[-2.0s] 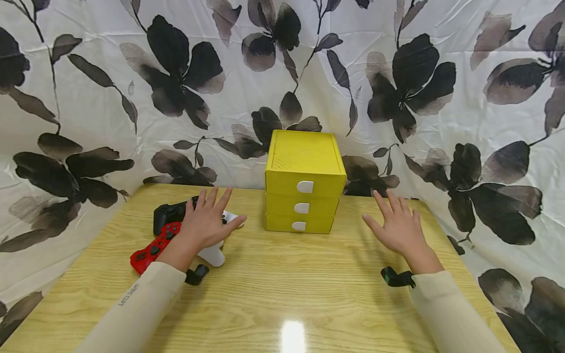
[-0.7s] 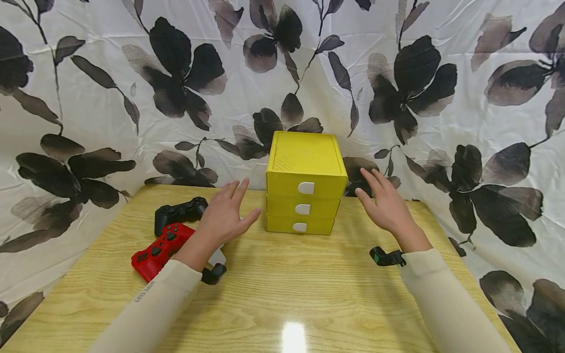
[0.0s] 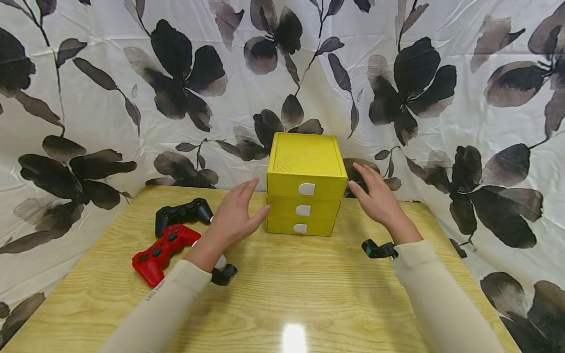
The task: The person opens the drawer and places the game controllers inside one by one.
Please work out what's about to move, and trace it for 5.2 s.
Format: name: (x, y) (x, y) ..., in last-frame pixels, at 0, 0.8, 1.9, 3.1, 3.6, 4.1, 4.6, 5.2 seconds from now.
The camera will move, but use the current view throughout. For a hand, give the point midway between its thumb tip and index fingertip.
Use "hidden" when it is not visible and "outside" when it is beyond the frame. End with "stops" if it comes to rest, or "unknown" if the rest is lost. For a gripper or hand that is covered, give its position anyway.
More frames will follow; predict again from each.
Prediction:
yellow drawer with white handle: (307, 187) (307, 187) (307, 187) (307, 187) (307, 187) (307, 190) (299, 193) (297, 201)
left hand: (256, 192) (269, 192) (286, 188) (294, 186) (295, 185) (294, 188) (286, 191) (284, 200)
right hand: (343, 172) (335, 164) (329, 161) (330, 163) (330, 163) (331, 161) (323, 160) (320, 161)

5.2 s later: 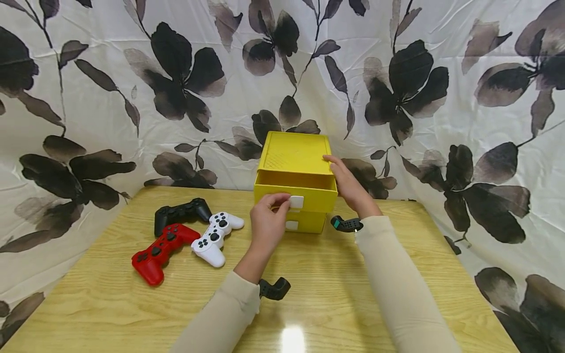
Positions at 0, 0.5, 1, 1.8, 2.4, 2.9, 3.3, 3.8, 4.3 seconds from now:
yellow drawer with white handle: (296, 200) (297, 207) (297, 213) (297, 218) stops
left hand: (283, 198) (284, 204) (285, 211) (281, 217) (248, 220) (231, 213) (223, 215) (217, 219) (216, 226)

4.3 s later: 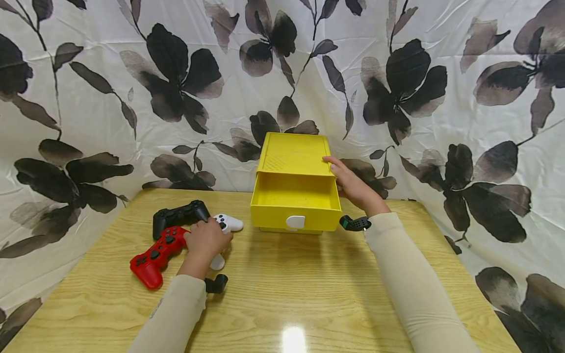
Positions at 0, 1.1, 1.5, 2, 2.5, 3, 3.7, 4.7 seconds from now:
white game controller: (220, 230) (223, 230) (223, 226) (219, 215) (211, 196) (218, 181) (225, 168) (257, 163)
left hand: (214, 228) (214, 232) (215, 228) (210, 220) (203, 202) (206, 185) (216, 166) (251, 162)

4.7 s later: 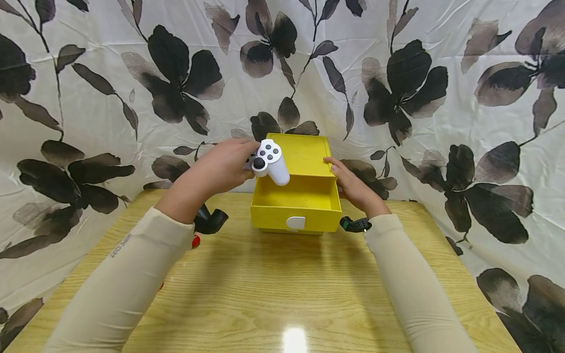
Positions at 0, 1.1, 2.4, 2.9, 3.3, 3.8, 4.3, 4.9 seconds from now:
white game controller: (256, 163) (293, 168) (302, 192) (300, 195) (299, 195) (298, 195) (292, 193) (292, 193)
left hand: (252, 163) (287, 168) (296, 195) (293, 198) (293, 199) (294, 198) (293, 193) (286, 185)

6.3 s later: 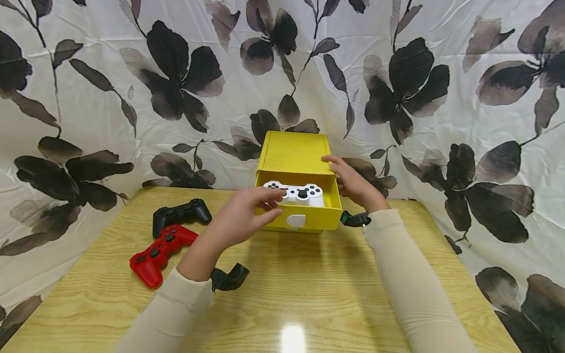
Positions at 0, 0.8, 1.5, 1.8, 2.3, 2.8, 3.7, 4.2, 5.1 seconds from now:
yellow drawer with white handle: (297, 218) (297, 218) (297, 218) (297, 218) (297, 214) (297, 205) (296, 192) (296, 187) (296, 185)
left hand: (277, 204) (283, 221) (286, 218) (287, 217) (286, 210) (286, 202) (286, 190) (285, 185) (285, 182)

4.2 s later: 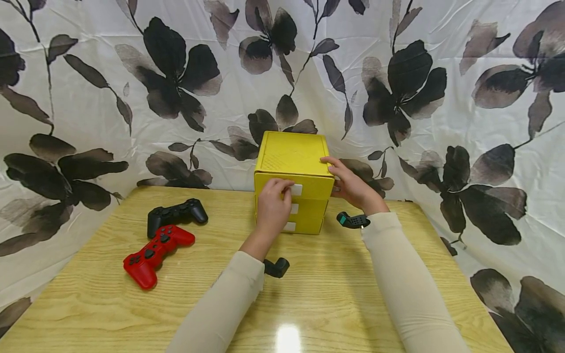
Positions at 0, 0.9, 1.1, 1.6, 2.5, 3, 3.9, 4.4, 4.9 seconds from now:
left hand: (284, 186) (284, 183) (284, 183) (277, 190) (279, 202) (281, 204) (282, 204) (283, 207) (282, 211)

